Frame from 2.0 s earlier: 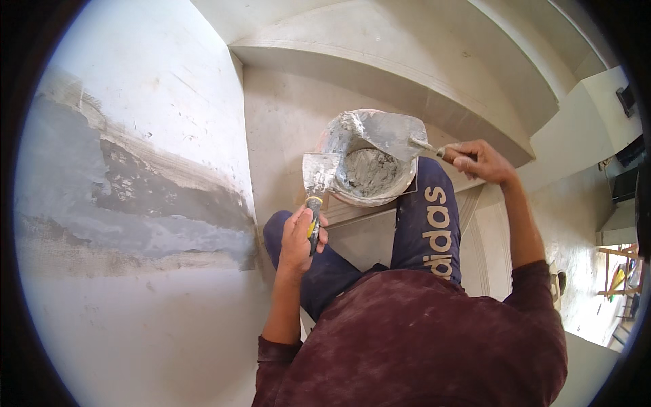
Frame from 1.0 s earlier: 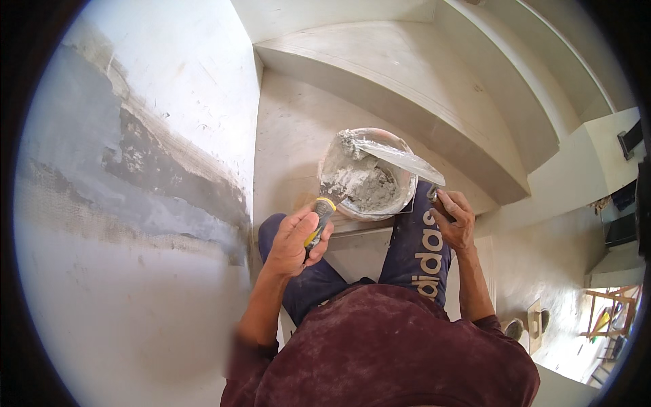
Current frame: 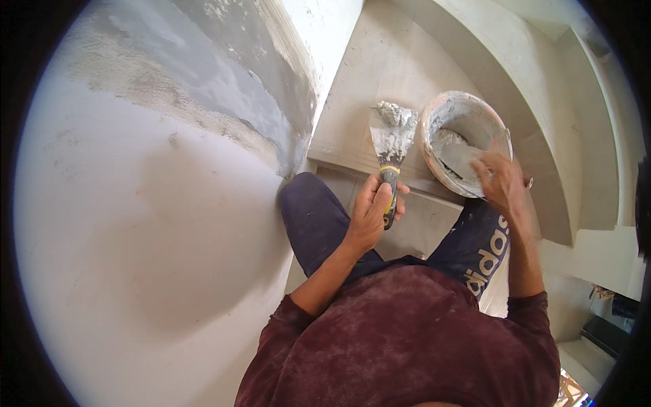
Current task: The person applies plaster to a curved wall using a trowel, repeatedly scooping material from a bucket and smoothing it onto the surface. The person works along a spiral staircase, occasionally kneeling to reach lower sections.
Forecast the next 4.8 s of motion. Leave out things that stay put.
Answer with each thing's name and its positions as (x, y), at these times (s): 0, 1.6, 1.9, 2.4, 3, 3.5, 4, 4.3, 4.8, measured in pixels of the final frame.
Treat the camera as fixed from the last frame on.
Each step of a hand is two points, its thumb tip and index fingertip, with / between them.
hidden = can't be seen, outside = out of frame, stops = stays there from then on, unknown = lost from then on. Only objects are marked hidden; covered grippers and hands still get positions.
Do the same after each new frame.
putty knife with black and yellow handle: (390, 165) (328, 142) (339, 150) (341, 147) (332, 140) (339, 132) (316, 133) (344, 131) (321, 145)
left hand: (387, 182)/(398, 177) (397, 264)/(396, 256) (394, 269)/(396, 258) (396, 267)/(396, 256) (397, 266)/(397, 253) (396, 267)/(396, 255) (399, 262)/(396, 251) stops
right hand: (475, 163)/(475, 158) (324, 147)/(333, 154) (329, 148)/(334, 159) (330, 146)/(335, 156) (322, 139)/(326, 149) (327, 132)/(332, 140) (310, 134)/(314, 142) (330, 132)/(333, 142) (318, 142)/(325, 155)

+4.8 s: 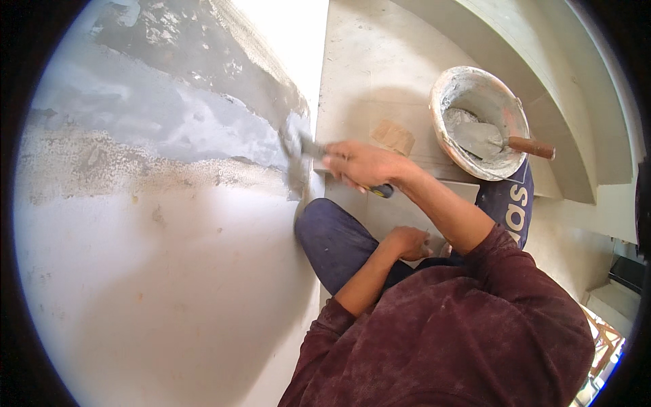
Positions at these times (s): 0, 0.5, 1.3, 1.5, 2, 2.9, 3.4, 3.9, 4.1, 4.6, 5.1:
putty knife with black and yellow handle: (331, 160) (341, 129) (332, 181) (325, 127) (320, 192) (334, 179) (344, 184) (346, 128) (338, 173) (325, 215) (339, 173)
left hand: (430, 256)/(426, 244) (432, 256)/(429, 245) (433, 274)/(427, 266) (437, 275)/(430, 266) (434, 272)/(433, 265) (443, 273)/(441, 259) (438, 272)/(433, 264) (433, 266)/(431, 259) (434, 251)/(438, 241) (438, 249)/(446, 232) (432, 249)/(444, 236)
right hand: (326, 157)/(337, 170) (333, 135)/(336, 143) (327, 175)/(318, 162) (322, 142)/(317, 135) (315, 199)/(305, 181) (324, 174)/(330, 186) (337, 177)/(337, 186) (340, 123)/(343, 143) (336, 168)/(342, 183) (322, 215)/(315, 204) (331, 168)/(337, 185)

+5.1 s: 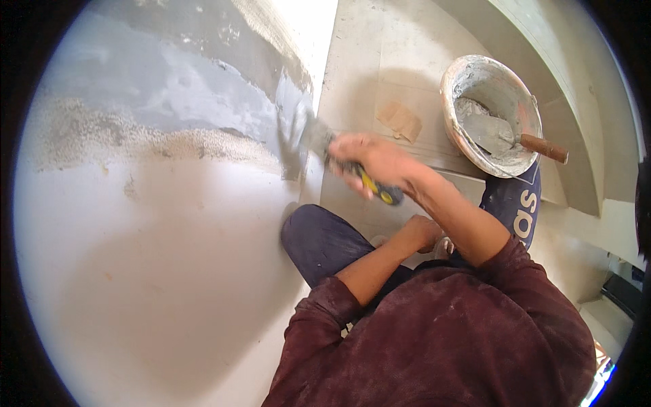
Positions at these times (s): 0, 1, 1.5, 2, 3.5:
putty knife with black and yellow handle: (338, 154) (329, 125) (331, 144) (336, 125) (347, 114)
left hand: (430, 242)/(443, 230) (426, 245)/(430, 240) (432, 247)/(435, 244) stops
right hand: (329, 147)/(334, 166) (333, 124)/(328, 132) (326, 138)/(338, 154) (333, 121)/(336, 133) (336, 108)/(339, 119)

